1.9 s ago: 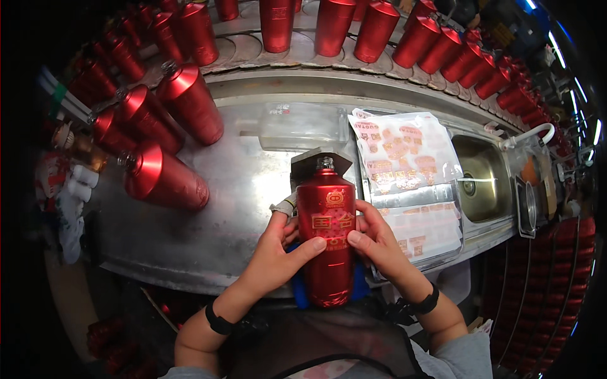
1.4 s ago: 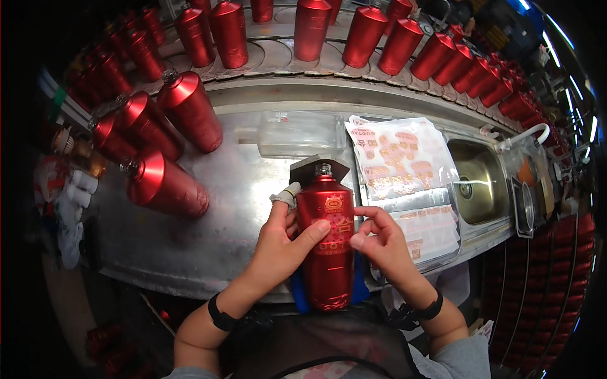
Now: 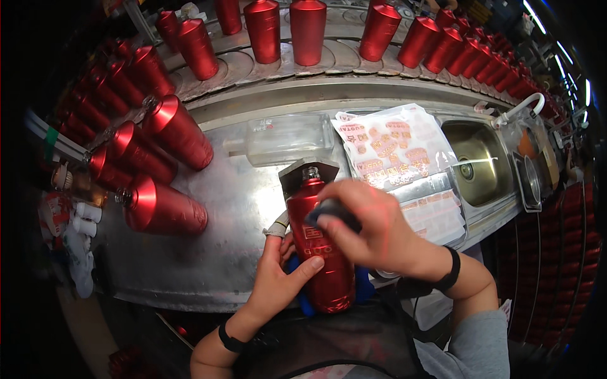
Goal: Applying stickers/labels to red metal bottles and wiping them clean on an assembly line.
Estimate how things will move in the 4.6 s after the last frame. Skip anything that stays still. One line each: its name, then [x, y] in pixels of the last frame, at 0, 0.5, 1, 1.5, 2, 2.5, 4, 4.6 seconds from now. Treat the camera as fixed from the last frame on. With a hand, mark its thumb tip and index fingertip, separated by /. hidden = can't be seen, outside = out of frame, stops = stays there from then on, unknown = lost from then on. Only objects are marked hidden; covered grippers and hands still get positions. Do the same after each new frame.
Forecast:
small blue squeegee: [330, 214] [352, 195] [341, 281] [327, 257] [373, 236] [361, 228] [380, 235] [339, 224]
left hand: [320, 261]/[293, 215] [319, 261]/[293, 214] [309, 255]/[289, 215] [291, 245]/[291, 215] [309, 250]/[285, 210] [321, 260]/[316, 226] [325, 268]/[329, 240] [309, 277]/[312, 249]
right hand: [330, 217]/[331, 193] [347, 200]/[352, 184] [356, 290]/[345, 284] [336, 291]/[324, 282] [363, 228]/[373, 217] [361, 218]/[371, 208] [377, 228]/[382, 214] [352, 236]/[341, 222]

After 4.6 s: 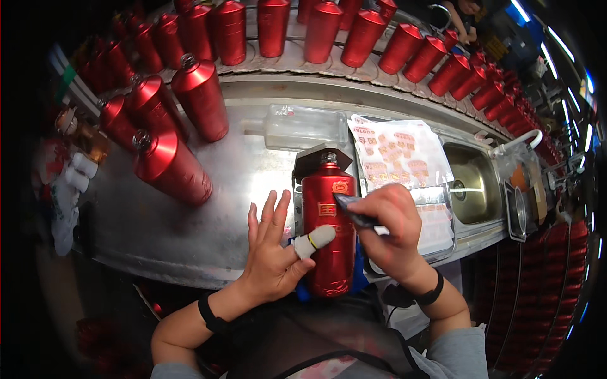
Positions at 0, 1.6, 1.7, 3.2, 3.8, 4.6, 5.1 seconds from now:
small blue squeegee: [355, 209] [358, 241] [357, 239] [372, 217] hidden hidden hidden
small square gold decal: hidden hidden hidden hidden [438, 248] [412, 236] [417, 233]
left hand: [316, 258]/[321, 232] [314, 229]/[302, 194] [315, 230]/[303, 195] [316, 229]/[315, 193] [300, 254]/[299, 215] [289, 251]/[289, 213] [292, 249]/[289, 214]
right hand: [364, 224]/[360, 207] [351, 257]/[355, 242] [353, 240]/[362, 227] [369, 217]/[378, 208] [348, 271]/[347, 259] [409, 243]/[424, 238] [422, 238]/[438, 234]

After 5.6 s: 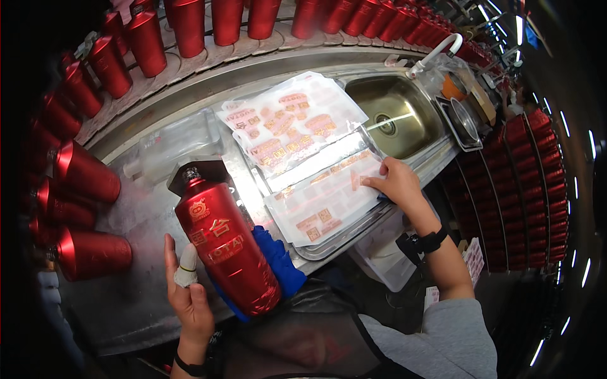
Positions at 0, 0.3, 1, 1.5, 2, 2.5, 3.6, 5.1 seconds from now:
small blue squeegee: [383, 197] [390, 190] [400, 155] [386, 173] hidden hidden hidden hidden
small square gold decal: [358, 179] [371, 170] hidden hidden hidden [237, 280] [241, 278] [234, 281]
left hand: [194, 284]/[189, 246] [195, 282]/[189, 246] [196, 284]/[185, 249] [231, 273]/[193, 225] [249, 294]/[196, 234] [249, 290]/[193, 233] unknown
right hand: [368, 183]/[387, 176] [378, 168]/[393, 165] [387, 142]/[396, 140] [365, 152]/[373, 147] [252, 286]/[253, 272] [264, 287]/[276, 254] [258, 286]/[276, 254] [252, 276]/[274, 253]

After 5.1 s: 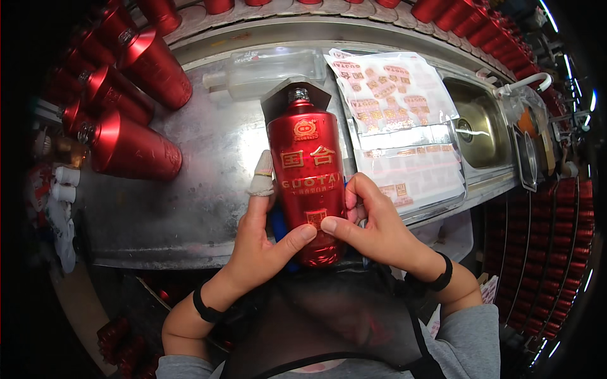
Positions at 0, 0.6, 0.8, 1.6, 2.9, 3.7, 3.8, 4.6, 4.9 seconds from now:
small blue squeegee: hidden hidden hidden [384, 235] [344, 244] [374, 226] [374, 226] [375, 224] [332, 230]
left hand: [313, 228]/[276, 159] [311, 219]/[274, 151] [316, 229]/[278, 158] [310, 240]/[272, 167] [325, 211]/[290, 157] [319, 241]/[319, 211] [318, 238]/[319, 208] [309, 251]/[309, 220] [295, 262]/[297, 233]
right hand: [324, 223]/[352, 207] [326, 221]/[354, 208] [325, 234]/[353, 211] [361, 204]/[364, 205] [361, 260]/[349, 260] [366, 229]/[380, 213] [366, 229]/[380, 213] [370, 227]/[382, 212] [351, 250]/[341, 245]

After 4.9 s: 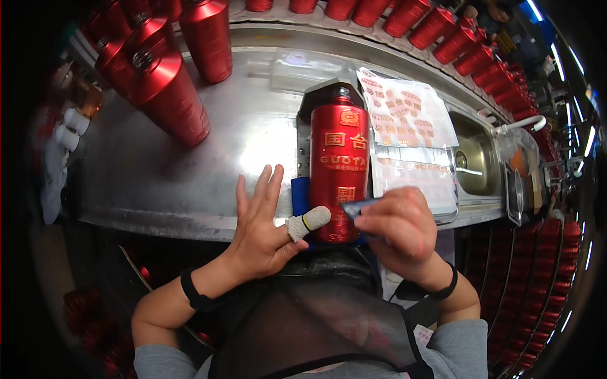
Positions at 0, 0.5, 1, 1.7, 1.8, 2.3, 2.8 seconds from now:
small blue squeegee: [358, 208] [327, 247] [391, 217] [387, 222] [384, 221] [392, 208] [368, 220]
left hand: [310, 242]/[315, 216] [297, 232]/[301, 197] [334, 223]/[339, 191] [309, 240]/[310, 209] [309, 238]/[309, 207] [309, 114]/[310, 113] [357, 90]/[358, 107]
right hand: [370, 232]/[368, 219] [343, 259]/[334, 248] [383, 212]/[394, 202] [380, 213]/[390, 206] [378, 213]/[388, 206] [390, 203]/[395, 194] [353, 233]/[365, 200]

